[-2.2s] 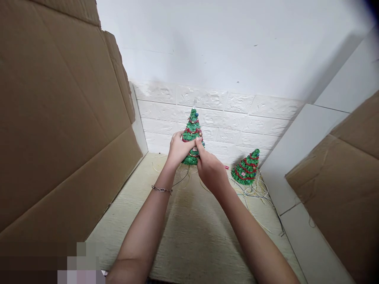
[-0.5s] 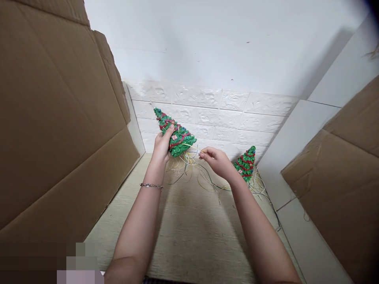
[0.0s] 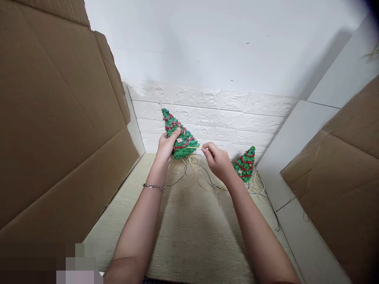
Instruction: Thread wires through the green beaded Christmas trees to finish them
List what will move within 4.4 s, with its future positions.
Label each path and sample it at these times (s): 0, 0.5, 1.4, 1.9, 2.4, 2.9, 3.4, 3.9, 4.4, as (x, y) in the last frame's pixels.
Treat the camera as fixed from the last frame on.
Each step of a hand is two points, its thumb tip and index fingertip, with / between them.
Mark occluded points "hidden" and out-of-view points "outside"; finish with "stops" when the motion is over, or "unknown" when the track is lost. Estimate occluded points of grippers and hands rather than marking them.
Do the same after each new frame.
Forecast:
green beaded Christmas tree with star topper: (180, 137) (187, 140) (186, 140) (188, 140) (191, 141) (190, 141) (186, 138) (184, 144) (180, 148)
left hand: (182, 128)/(181, 130) (194, 135)/(189, 134) (193, 135)/(188, 135) (195, 135)/(191, 134) (198, 138)/(193, 137) (194, 137)/(191, 136) (178, 130)/(184, 126) (173, 126)/(181, 132) (185, 136)/(183, 139)
right hand: (204, 150)/(200, 152) (195, 160)/(197, 152) (205, 145)/(205, 149) (190, 161)/(191, 160) (195, 156)/(199, 139) (206, 148)/(205, 136) (202, 161)/(197, 152) (200, 161)/(208, 153) (185, 171)/(198, 161)

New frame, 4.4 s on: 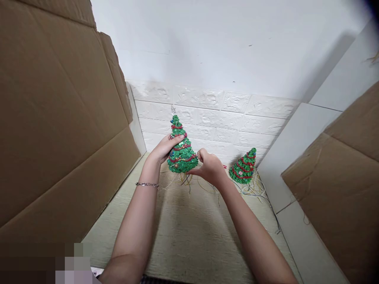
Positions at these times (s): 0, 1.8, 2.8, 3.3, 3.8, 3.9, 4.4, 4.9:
green beaded Christmas tree with star topper: (181, 148) (138, 136) (189, 166) (187, 161) (189, 164) (191, 166) (192, 164) (175, 144)
thin yellow wire: hidden hidden hidden hidden (206, 146) (207, 146) (234, 136) (214, 139)
left hand: (186, 136)/(185, 139) (137, 126)/(142, 121) (191, 160)/(205, 154) (187, 152)/(201, 146) (194, 155)/(205, 150) (196, 157)/(206, 153) (199, 155)/(201, 155) (182, 131)/(177, 134)

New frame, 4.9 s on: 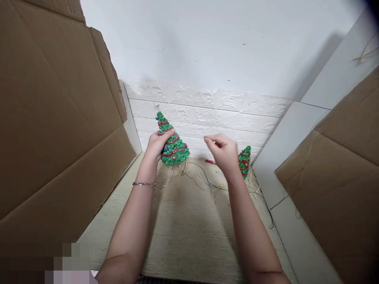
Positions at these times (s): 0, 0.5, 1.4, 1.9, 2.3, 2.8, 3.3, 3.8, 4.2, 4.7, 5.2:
green beaded Christmas tree with star topper: (171, 143) (175, 140) (178, 140) (176, 141) (181, 142) (173, 140) (169, 139) (181, 141) (172, 140) (177, 139) (176, 140)
thin yellow wire: (208, 138) (192, 150) (192, 150) (190, 151) (188, 151) (186, 151) (182, 147) (185, 147) (187, 147) hidden hidden
left hand: (177, 130)/(173, 134) (182, 131)/(176, 130) (186, 134)/(178, 130) (184, 133)/(173, 128) (189, 137)/(179, 129) (175, 128)/(171, 131) (168, 125)/(165, 130) (187, 132)/(181, 131) (172, 124)/(170, 130) (186, 130)/(179, 130) (185, 131)/(178, 132)
right hand: (206, 139)/(202, 140) (188, 151)/(186, 155) (189, 148)/(188, 152) (189, 155)/(185, 155) (190, 154)/(189, 140) (188, 158)/(190, 140) (185, 153)/(185, 151) (191, 150)/(187, 150) (194, 150)/(188, 151) (194, 150)/(190, 151) (188, 151)/(185, 153)

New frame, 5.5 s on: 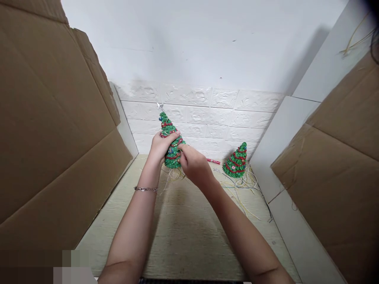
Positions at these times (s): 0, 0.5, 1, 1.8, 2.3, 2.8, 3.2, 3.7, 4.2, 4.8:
green beaded Christmas tree with star topper: (172, 142) (175, 145) (178, 146) (176, 147) (175, 146) (175, 145) (173, 145) (175, 146) (178, 147) (173, 144)
thin yellow wire: hidden (190, 154) (194, 151) (193, 153) (186, 152) (183, 152) (178, 155) hidden hidden hidden
left hand: (181, 132)/(175, 134) (181, 132)/(177, 137) (185, 133)/(183, 138) (184, 133)/(181, 139) (183, 132)/(179, 138) (182, 132)/(178, 137) (181, 133)/(177, 138) (184, 134)/(179, 139) (187, 138)/(183, 140) (169, 131)/(172, 131)
right hand: (183, 155)/(175, 151) (184, 153)/(181, 151) (188, 148)/(184, 151) (183, 152)/(179, 149) (180, 153)/(179, 150) (181, 152)/(180, 152) (177, 155)/(177, 155) (179, 153)/(178, 153) (182, 151)/(191, 156) (193, 157)/(189, 149)

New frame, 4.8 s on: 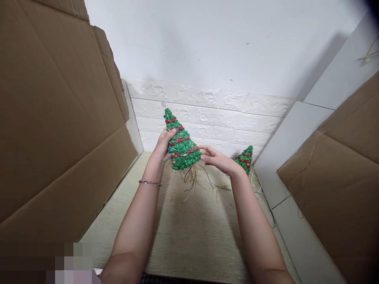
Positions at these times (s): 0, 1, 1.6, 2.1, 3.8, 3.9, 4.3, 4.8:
green beaded Christmas tree with star topper: (181, 143) (190, 143) (179, 144) (179, 146) (142, 136) (144, 136) (190, 151) (193, 152)
thin yellow wire: hidden hidden hidden hidden (177, 132) (177, 132) (220, 144) (213, 147)
left hand: (178, 130)/(180, 130) (186, 135)/(187, 123) (172, 125)/(173, 127) (170, 124)/(178, 124) (127, 110)/(137, 118) (130, 111)/(139, 119) (189, 126)/(193, 136) (192, 129)/(195, 137)
right hand: (200, 156)/(196, 149) (204, 161)/(205, 152) (185, 162)/(195, 139) (197, 165)/(191, 146) (180, 137)/(180, 141) (180, 137)/(180, 141) (219, 141)/(223, 138) (200, 147)/(201, 152)

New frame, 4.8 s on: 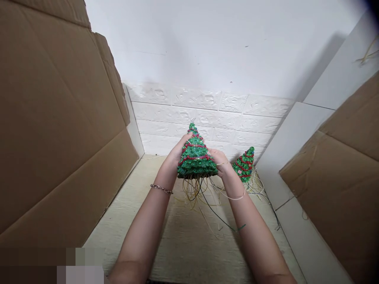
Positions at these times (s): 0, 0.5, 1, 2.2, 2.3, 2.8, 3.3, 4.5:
green beaded Christmas tree with star topper: (195, 155) (182, 149) (184, 149) (186, 145) (186, 145) (185, 144) (185, 143) (181, 140)
thin yellow wire: (215, 149) (208, 153) (220, 146) (217, 146) (217, 146) (218, 146) (215, 146) (212, 159)
left hand: (194, 132)/(197, 140) (177, 124)/(187, 133) (186, 131)/(183, 137) (182, 128)/(180, 132) (182, 127)/(180, 132) (180, 127)/(179, 132) (181, 128)/(179, 130) (175, 125)/(174, 129)
right hand: (202, 150)/(203, 154) (210, 159)/(209, 160) (219, 147)/(218, 148) (199, 147)/(199, 152) (200, 146)/(200, 151) (202, 146)/(202, 152) (204, 146)/(203, 151) (198, 156)/(213, 131)

